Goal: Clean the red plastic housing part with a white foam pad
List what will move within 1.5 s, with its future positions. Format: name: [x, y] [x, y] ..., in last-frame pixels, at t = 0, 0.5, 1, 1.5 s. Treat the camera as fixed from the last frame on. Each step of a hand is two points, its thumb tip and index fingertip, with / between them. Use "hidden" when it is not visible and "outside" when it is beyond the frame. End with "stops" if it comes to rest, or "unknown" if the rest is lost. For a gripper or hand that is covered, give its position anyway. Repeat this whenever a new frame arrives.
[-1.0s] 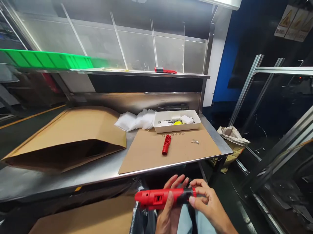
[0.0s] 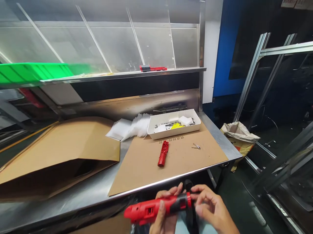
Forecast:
red plastic housing with black grip: [159, 208] [168, 195] [170, 191] [150, 200]
left hand: [163, 200]/[169, 196] [167, 189]/[171, 187] unknown
right hand: [197, 209]/[195, 208] [184, 205]/[177, 197] [203, 207]/[191, 194] [191, 147]/[192, 146]

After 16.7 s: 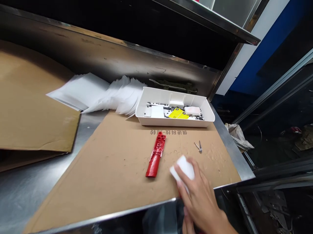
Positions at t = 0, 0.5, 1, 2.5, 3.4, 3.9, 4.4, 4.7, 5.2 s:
red plastic housing with black grip: hidden hidden [185, 202] [172, 210] [175, 207] [180, 203] [179, 206] [180, 204] [182, 208]
white foam pad: [182, 170] [198, 195] [187, 164] [193, 176] [189, 189] [195, 178] [190, 199] [192, 191] [195, 188]
right hand: [184, 188]/[176, 172] [193, 194]/[183, 177] [191, 181]/[178, 173] [192, 179]/[179, 170] [191, 193]/[179, 180] [195, 199]/[185, 182] [191, 208]/[180, 189] [195, 205]/[180, 194] [193, 187]/[186, 171]

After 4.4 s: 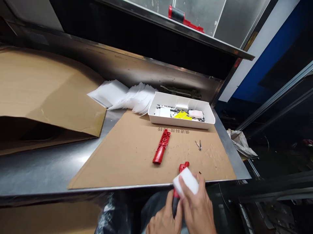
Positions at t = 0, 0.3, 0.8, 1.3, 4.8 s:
white foam pad: [186, 183] [188, 177] [191, 175] [187, 157] [200, 114]
left hand: [174, 202]/[172, 192] [174, 200]/[173, 190] [173, 204]/[174, 191] [175, 194]/[174, 188] unknown
right hand: [186, 190]/[178, 174] [190, 188]/[178, 177] [190, 174]/[185, 161] [187, 169]/[181, 160] outside

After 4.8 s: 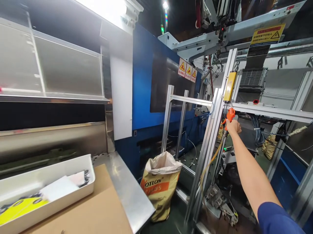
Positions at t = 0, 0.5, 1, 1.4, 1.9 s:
orange air blow gun: [230, 116] [208, 199] hidden outside outside

